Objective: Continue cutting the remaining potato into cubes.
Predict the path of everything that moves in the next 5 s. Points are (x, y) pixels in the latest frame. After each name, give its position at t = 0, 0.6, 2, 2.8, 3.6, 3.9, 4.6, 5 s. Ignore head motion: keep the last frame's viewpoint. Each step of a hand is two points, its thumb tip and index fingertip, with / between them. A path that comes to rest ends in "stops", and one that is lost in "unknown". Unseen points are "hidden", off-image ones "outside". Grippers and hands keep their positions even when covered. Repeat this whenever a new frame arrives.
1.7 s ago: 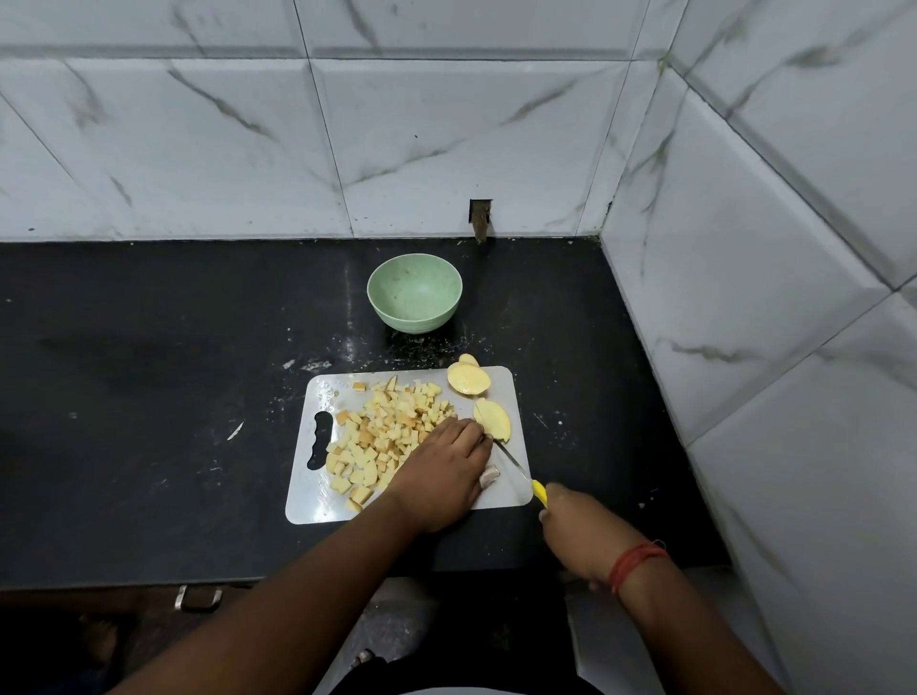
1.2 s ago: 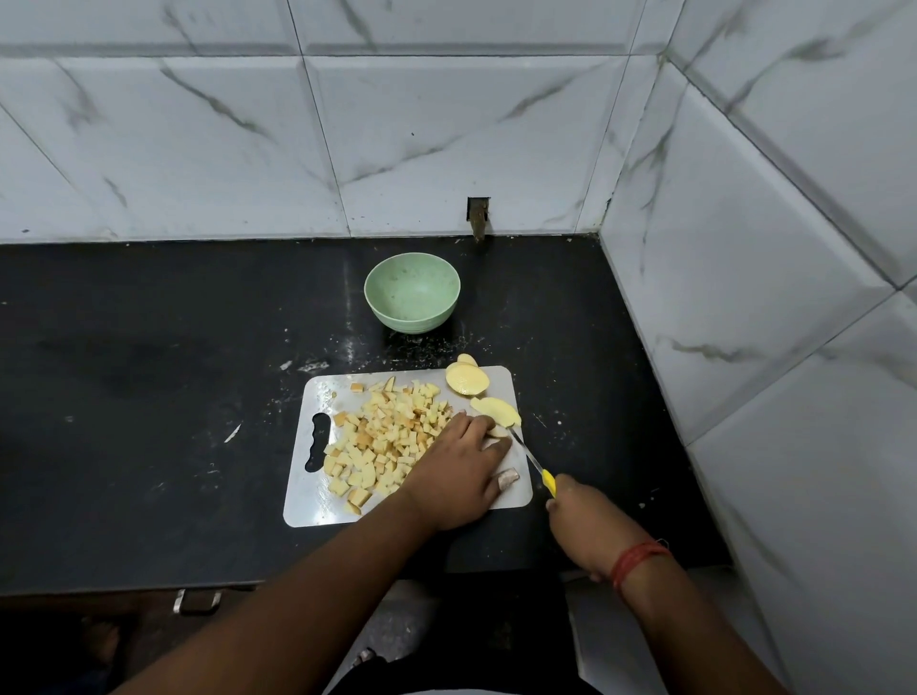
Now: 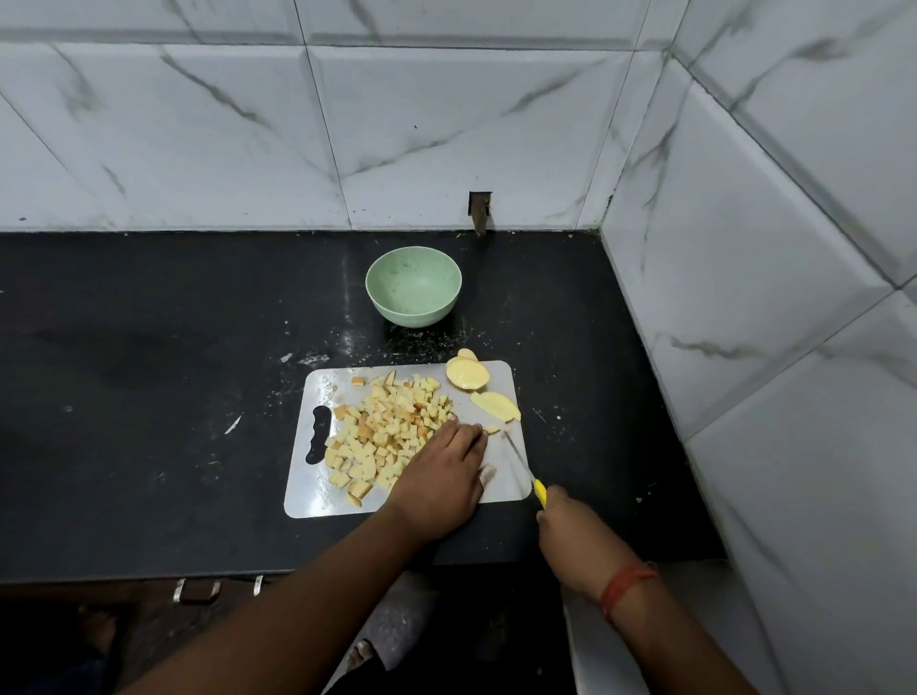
yellow-handled knife: (532, 476) (523, 476) (517, 484) (546, 453) (538, 441) (537, 453) (527, 471) (520, 464)
left hand: (490, 464)/(481, 429) (488, 469)/(477, 430) (480, 469)/(466, 433) (492, 458)/(476, 429) (513, 462)/(496, 426) (504, 465)/(488, 426) (492, 466)/(477, 428) (492, 467)/(477, 429)
right hand: (546, 514)/(547, 510) (537, 510)/(539, 504) (529, 515)/(531, 518) (547, 481)/(553, 492) (546, 469)/(553, 475) (544, 480)/(551, 486) (542, 511)/(543, 500) (536, 500)/(535, 492)

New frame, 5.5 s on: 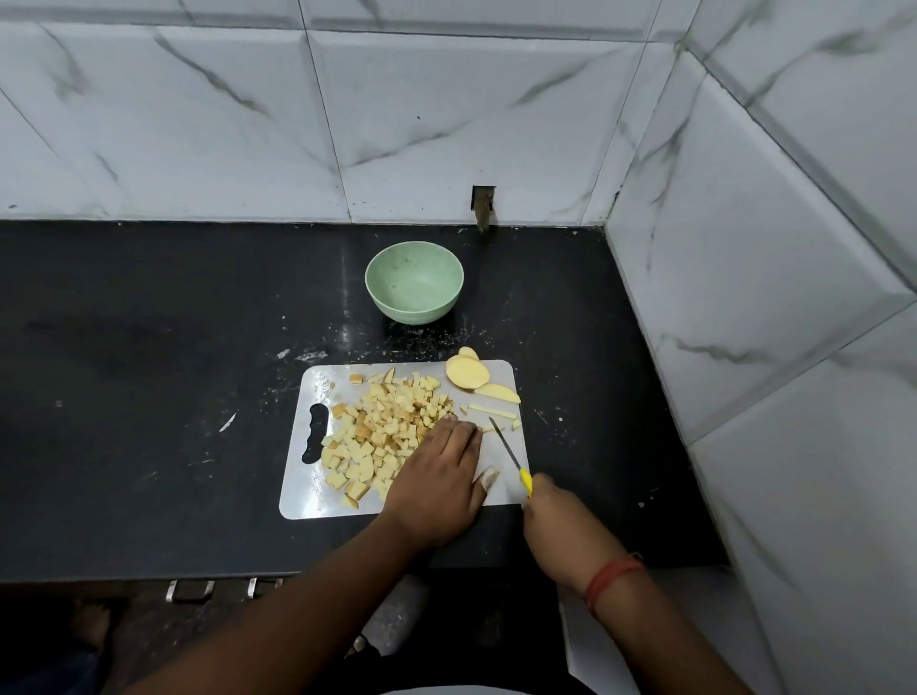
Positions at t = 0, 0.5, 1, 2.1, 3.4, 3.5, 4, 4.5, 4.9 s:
yellow-handled knife: (519, 466) (522, 470) (509, 473) (542, 443) (531, 444) (533, 445) (538, 458) (526, 447) (523, 447)
left hand: (490, 467)/(472, 428) (486, 465)/(469, 428) (484, 463)/(470, 432) (515, 472)/(508, 432) (494, 453)/(477, 416) stops
right hand: (533, 502)/(532, 500) (532, 504)/(535, 506) (530, 516)/(530, 494) (542, 472)/(548, 482) (547, 479)/(544, 475) (550, 478)/(549, 473) (551, 493)/(551, 491) (544, 484)/(542, 473) (537, 481)/(538, 476)

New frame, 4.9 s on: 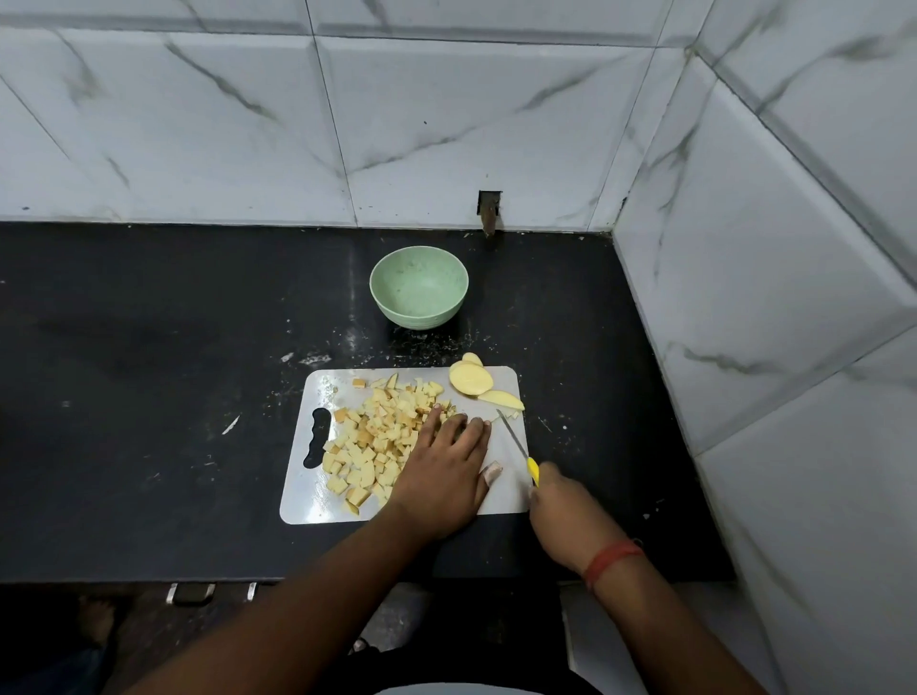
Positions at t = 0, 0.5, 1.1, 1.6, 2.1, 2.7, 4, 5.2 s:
yellow-handled knife: (526, 456) (531, 462) (529, 467) (524, 473) (560, 444) (544, 439) (541, 435) (538, 474)
long oval potato slice: (500, 400) (500, 400) (500, 400) (500, 400) (501, 397) (500, 397) (505, 404) (504, 423)
left hand: (494, 463)/(480, 421) (494, 463)/(479, 420) (491, 465)/(475, 423) (492, 460)/(472, 425) (528, 461)/(518, 414) (523, 450)/(505, 409) (509, 444)/(498, 414) (505, 473)/(498, 435)
right hand: (540, 490)/(541, 486) (544, 497)/(546, 498) (543, 502)/(544, 501) (539, 510)/(538, 509) (553, 476)/(561, 490) (549, 467)/(555, 476) (544, 462)/(548, 467) (548, 507)/(551, 507)

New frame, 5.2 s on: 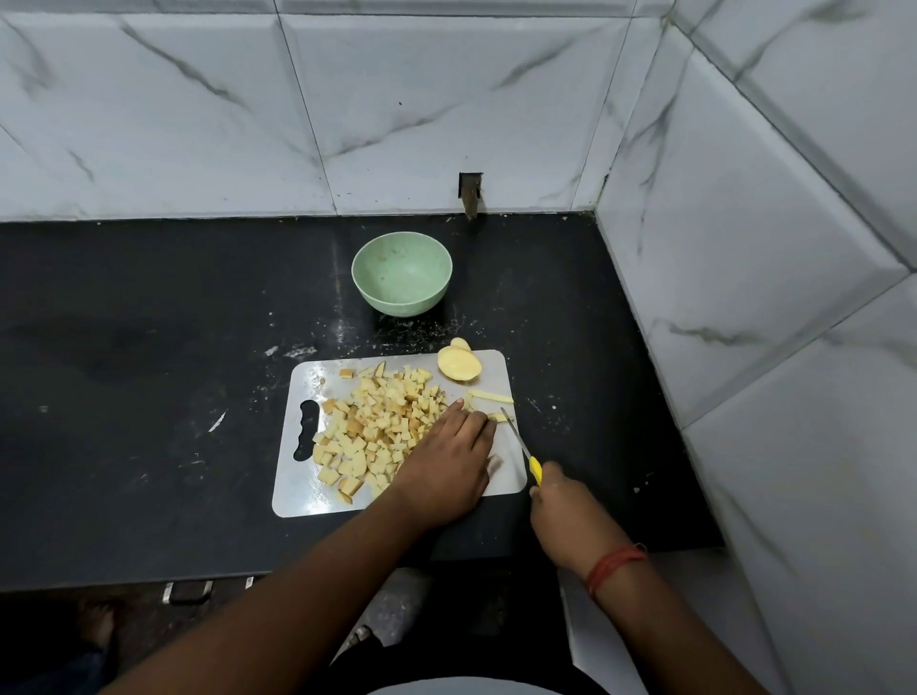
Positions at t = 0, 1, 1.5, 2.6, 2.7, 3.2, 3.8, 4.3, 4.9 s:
yellow-handled knife: (529, 454) (528, 471) (516, 463) (505, 461) (506, 461) (534, 472) (559, 453) (531, 432) (526, 433)
left hand: (496, 455)/(488, 418) (495, 452)/(486, 419) (489, 458)/(477, 424) (484, 463)/(475, 424) (484, 463)/(474, 424) (485, 462)/(473, 425) (481, 448)/(471, 407) (496, 440)/(472, 403) (492, 437)/(467, 406)
right hand: (540, 486)/(542, 485) (542, 511)/(540, 505) (530, 502)/(530, 489) (521, 496)/(524, 481) (523, 496)/(522, 487) (534, 500)/(539, 508) (551, 483)/(557, 497) (538, 460)/(543, 464) (540, 469)/(540, 464)

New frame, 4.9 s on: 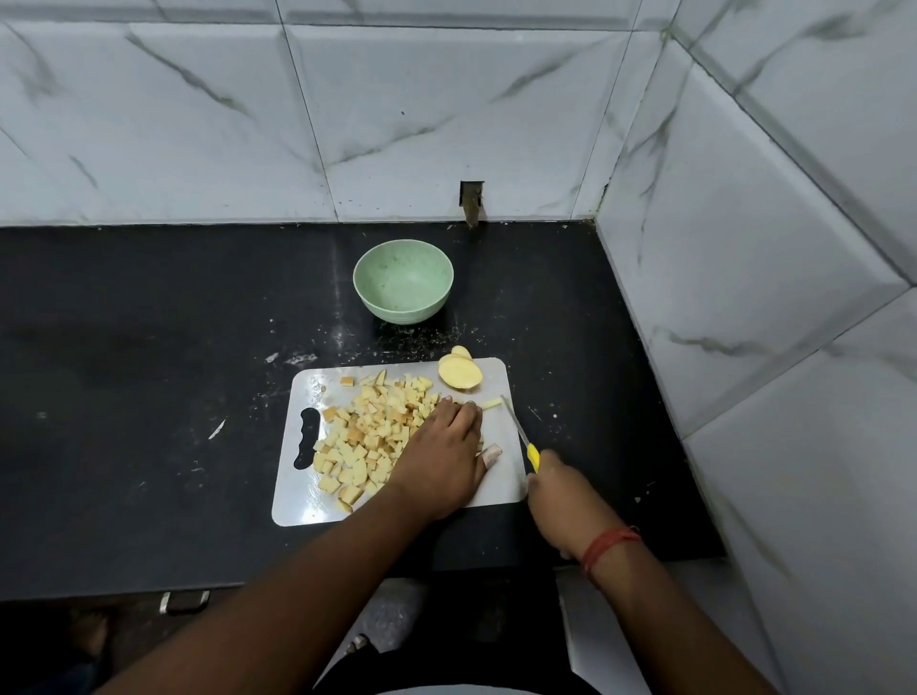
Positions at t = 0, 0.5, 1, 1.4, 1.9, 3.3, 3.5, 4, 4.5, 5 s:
yellow-handled knife: (527, 441) (521, 447) (519, 455) (502, 443) (535, 443) (537, 427) (540, 425) (556, 422) (564, 425) (541, 417)
oval potato slice: (460, 371) (460, 371) (460, 371) (460, 371) (460, 371) (461, 363) (459, 364) (458, 359) (507, 416) (506, 417)
left hand: (493, 446)/(468, 414) (490, 447)/(469, 413) (487, 447)/(470, 410) (482, 446)/(464, 413) (494, 438)/(475, 414) (463, 377)/(445, 359) (455, 368)/(440, 358) (463, 352)/(458, 349) (495, 449)/(494, 425) (464, 452)/(474, 426)
right hand: (540, 478)/(541, 474) (538, 485)/(537, 474) (536, 492)/(534, 484) (521, 481)/(521, 466) (534, 474)/(537, 485) (528, 455)/(528, 464) (532, 454)/(533, 467) (543, 449)/(542, 462) (549, 454)/(547, 465) (541, 441)/(541, 443)

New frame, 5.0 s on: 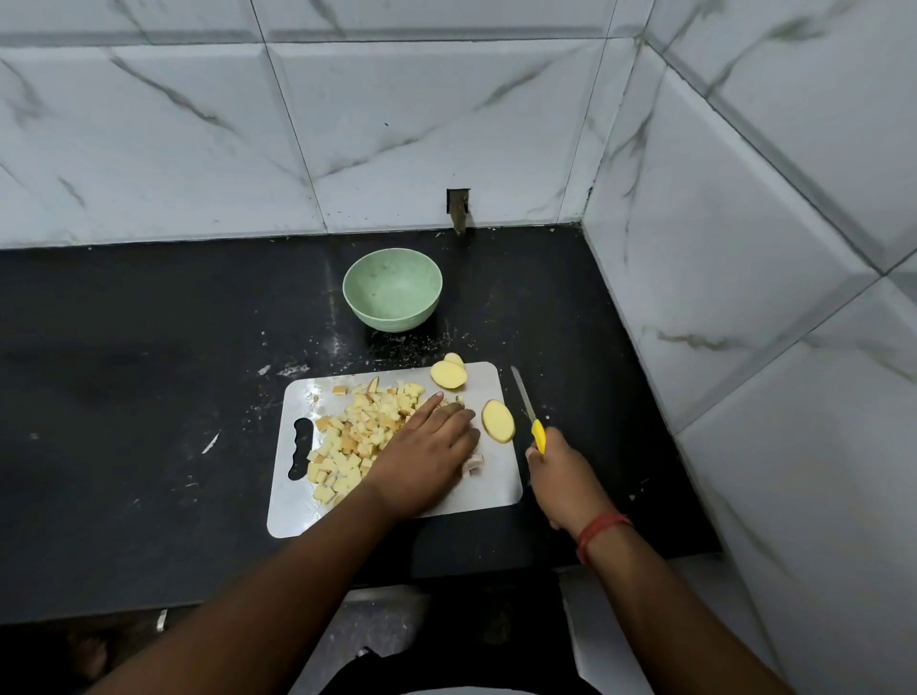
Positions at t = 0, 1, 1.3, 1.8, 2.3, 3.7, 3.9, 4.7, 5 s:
yellow-handled knife: (533, 418) (514, 405) (509, 430) (502, 436) (524, 481) (496, 437) (493, 441) (502, 461) (493, 447)
left hand: (459, 457)/(468, 430) (483, 473)/(475, 433) (487, 470)/(480, 430) (483, 470)/(476, 433) (485, 469)/(482, 424) (472, 463)/(477, 425) (472, 464)/(477, 426) (465, 464)/(479, 423) (465, 465)/(478, 423)
right hand: (534, 443)/(535, 445) (515, 433)/(511, 427) (521, 454)/(517, 448) (508, 478)/(518, 453) (534, 527)/(540, 502) (498, 472)/(505, 455) (492, 465)/(498, 447) (514, 497)/(518, 477) (503, 480)/(508, 461)

